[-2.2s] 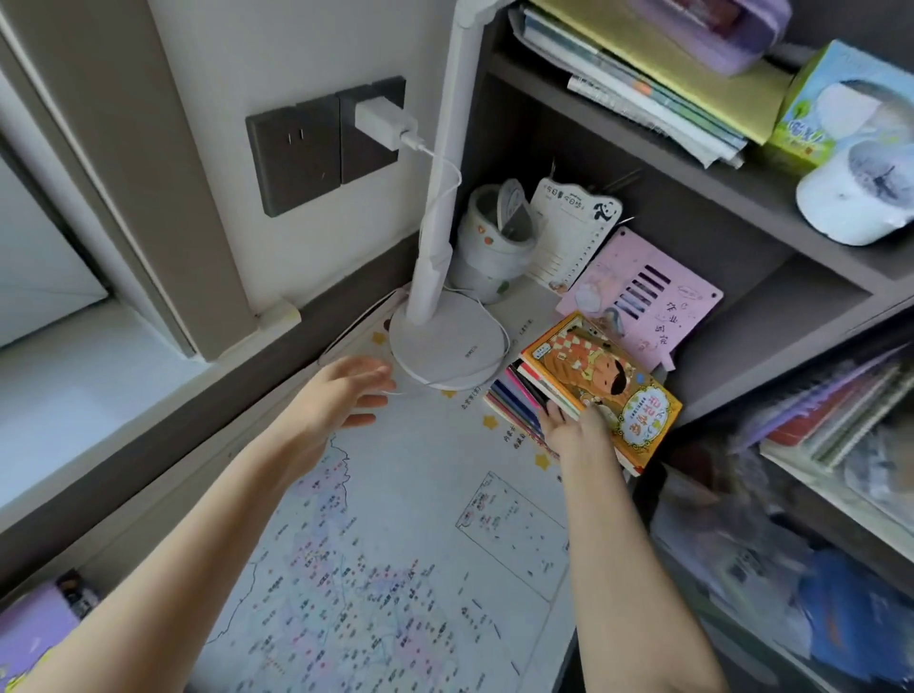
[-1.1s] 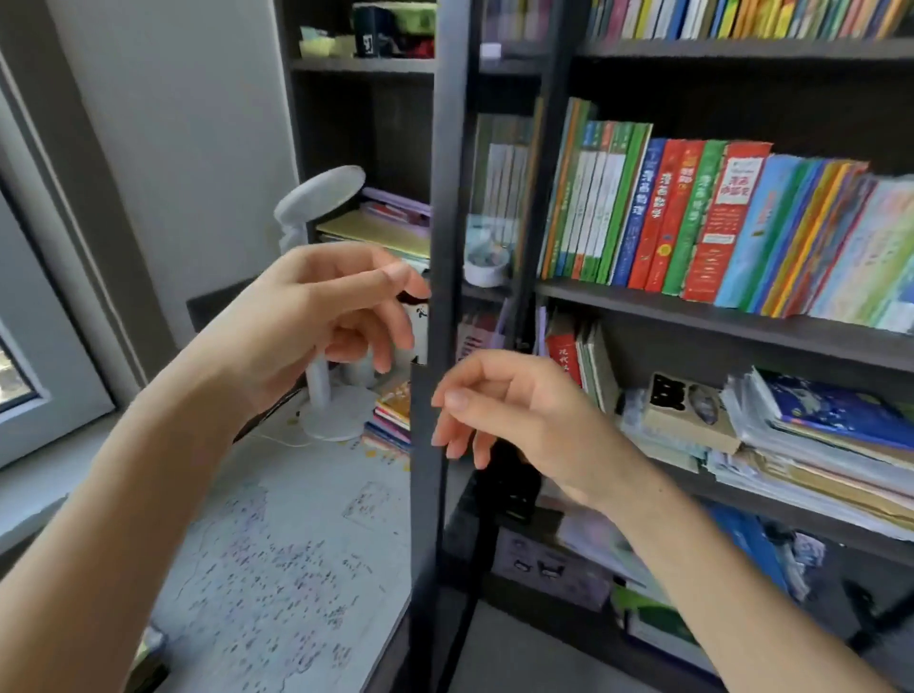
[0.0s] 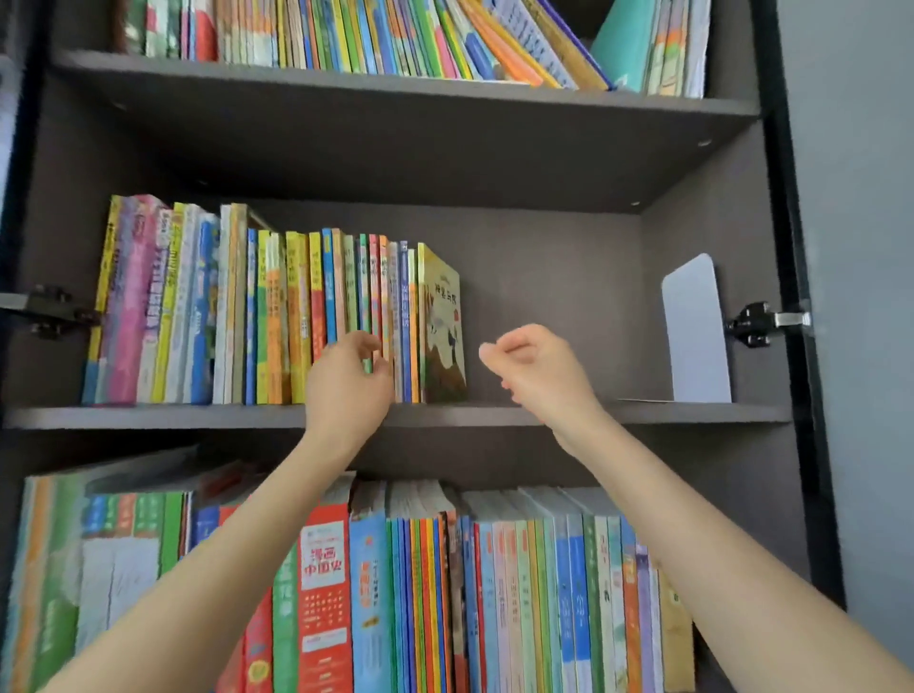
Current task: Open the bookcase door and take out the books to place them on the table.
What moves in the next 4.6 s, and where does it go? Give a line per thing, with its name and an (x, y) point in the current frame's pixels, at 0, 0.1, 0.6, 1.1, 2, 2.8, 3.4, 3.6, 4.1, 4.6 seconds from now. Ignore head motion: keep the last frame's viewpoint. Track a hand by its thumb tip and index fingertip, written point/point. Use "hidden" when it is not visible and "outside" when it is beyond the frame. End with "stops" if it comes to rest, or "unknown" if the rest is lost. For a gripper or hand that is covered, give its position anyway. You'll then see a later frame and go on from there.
book bunch with dark blue cover: (320, 314) (320, 314) (337, 310) (359, 315) (328, 285) hidden hidden hidden hidden hidden
book bunch with green back cover: (407, 321) (407, 321) (410, 325) (436, 324) (518, 284) hidden hidden hidden hidden outside
left hand: (385, 357)/(381, 335) (370, 345)/(359, 317) (346, 319)/(313, 298) (398, 308)/(313, 253) (358, 259)/(234, 164) unknown
right hand: (480, 339)/(493, 342) (442, 330)/(468, 322) (367, 317)/(417, 290) (410, 315)/(452, 289) (503, 271)/(568, 238) unknown

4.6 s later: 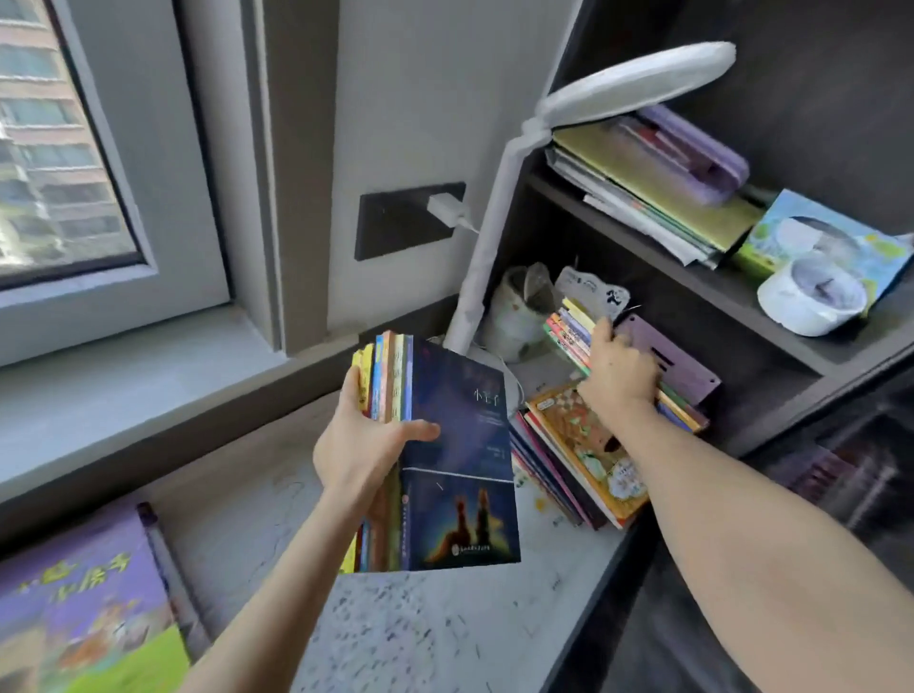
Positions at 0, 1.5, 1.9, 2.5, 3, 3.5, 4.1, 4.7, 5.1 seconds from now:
book bunch with dark blue cover: (436, 454) (391, 429) (386, 480) stops
book bunch with green back cover: (621, 364) (596, 431) stops
left hand: (434, 420)/(362, 360) (373, 399)/(348, 409) (445, 416)/(446, 416) unknown
right hand: (582, 382)/(608, 328) (484, 420)/(497, 395) (483, 473)/(489, 501) unknown

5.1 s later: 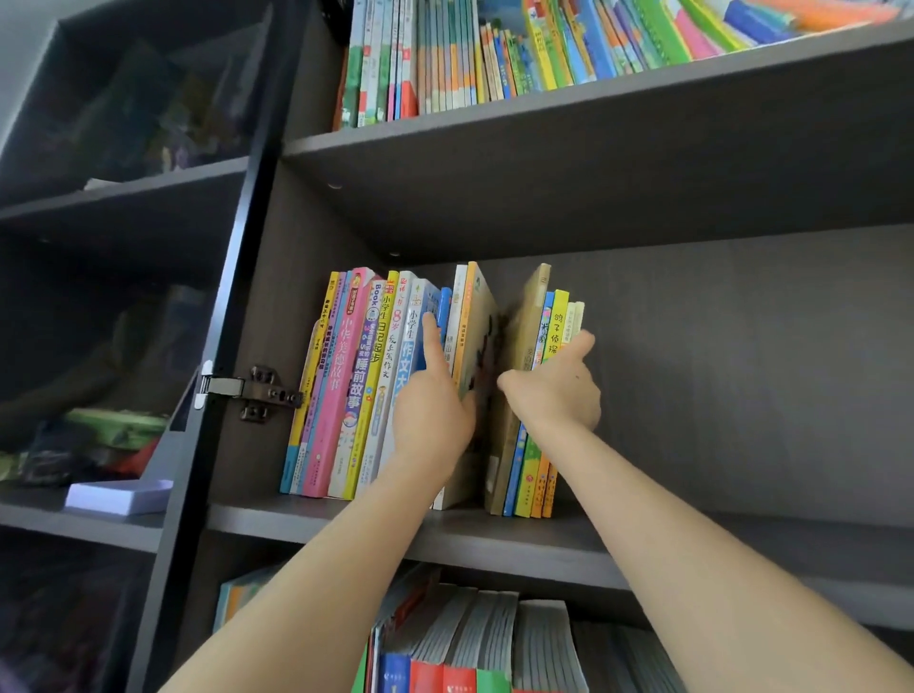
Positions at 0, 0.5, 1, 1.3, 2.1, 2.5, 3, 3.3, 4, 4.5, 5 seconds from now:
book bunch with cream fairy-tale cover: (460, 379) (530, 346) (865, 229) hidden hidden hidden hidden hidden hidden hidden hidden
book bunch with gold back cover: (536, 397) (612, 385) outside hidden hidden hidden outside outside hidden hidden outside
left hand: (465, 376)/(414, 303) (523, 369)/(499, 277) outside unknown
right hand: (511, 373)/(567, 341) (583, 339)/(655, 321) unknown

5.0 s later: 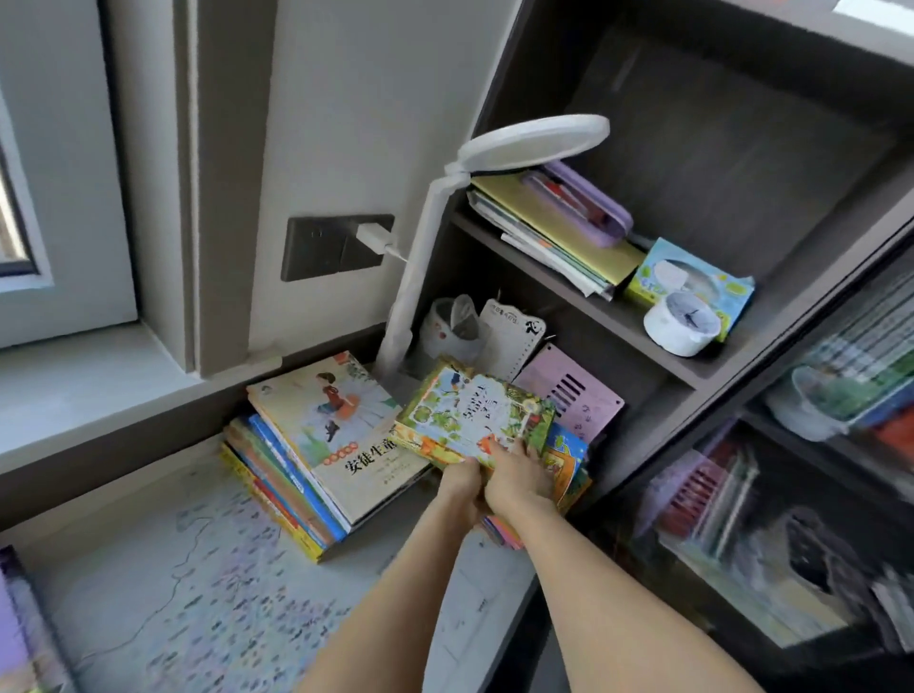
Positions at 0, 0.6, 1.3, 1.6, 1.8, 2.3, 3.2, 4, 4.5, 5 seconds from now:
book bunch with gold back cover: (478, 421) (498, 404) (510, 401) (517, 409) (539, 415) (542, 415) (522, 415) stops
left hand: (473, 465)/(491, 474) (492, 428)/(482, 449) (433, 370)/(423, 390) (454, 378)/(454, 384) (478, 381)/(477, 383) (478, 378)/(473, 381) unknown
right hand: (496, 472)/(488, 435) (524, 458)/(525, 417) (516, 464)/(525, 430) (540, 468)/(550, 435) (554, 475)/(572, 447) (539, 458)/(555, 440) unknown

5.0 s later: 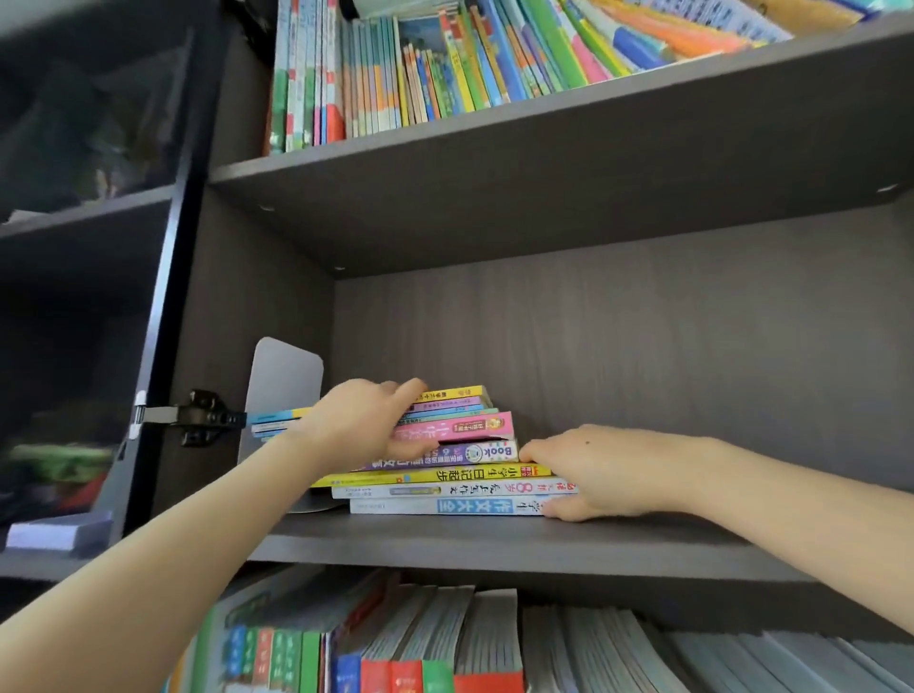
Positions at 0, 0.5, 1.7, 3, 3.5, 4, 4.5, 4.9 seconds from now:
book bunch with pink-bordered cover: (407, 417) (384, 384) (472, 349) hidden hidden hidden hidden hidden
book bunch with blue and white cover: (450, 481) (431, 460) (742, 491) hidden hidden hidden hidden hidden
left hand: (439, 438)/(427, 386) (413, 385)/(387, 346) (493, 281)/(434, 259) unknown
right hand: (536, 509)/(526, 470) (540, 458)/(491, 414) (864, 570)/(822, 436) unknown

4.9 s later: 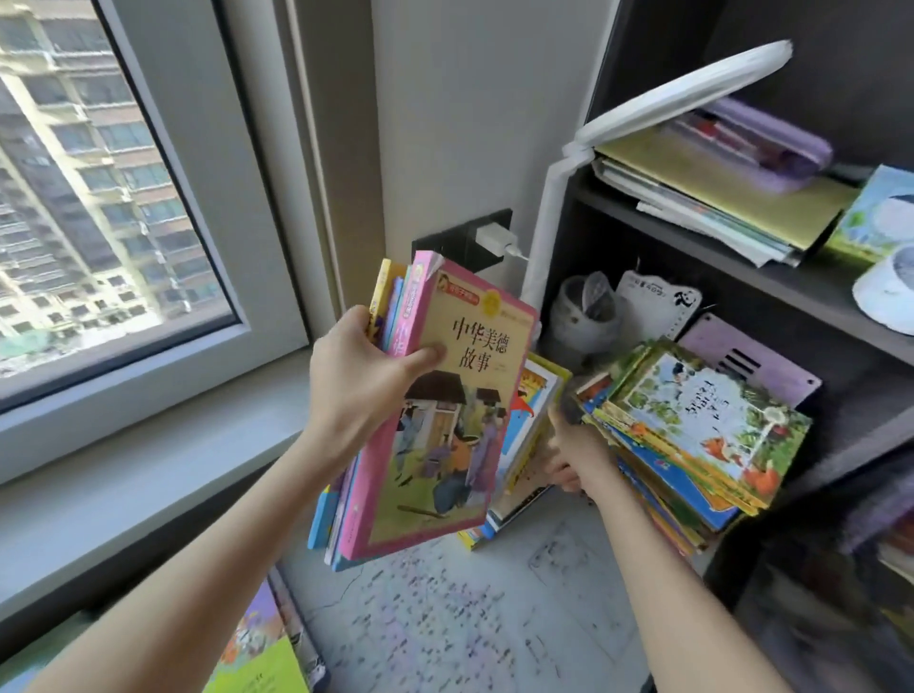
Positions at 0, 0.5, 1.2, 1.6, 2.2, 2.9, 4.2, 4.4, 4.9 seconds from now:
book bunch with pink-bordered cover: (428, 412) (509, 412) (513, 416) (513, 416) (513, 416) hidden hidden hidden hidden
left hand: (446, 344)/(398, 332) (465, 354)/(458, 370) (476, 371)/(482, 378) unknown
right hand: (552, 397)/(544, 437) (535, 395)/(538, 392) (519, 417)/(519, 405) unknown

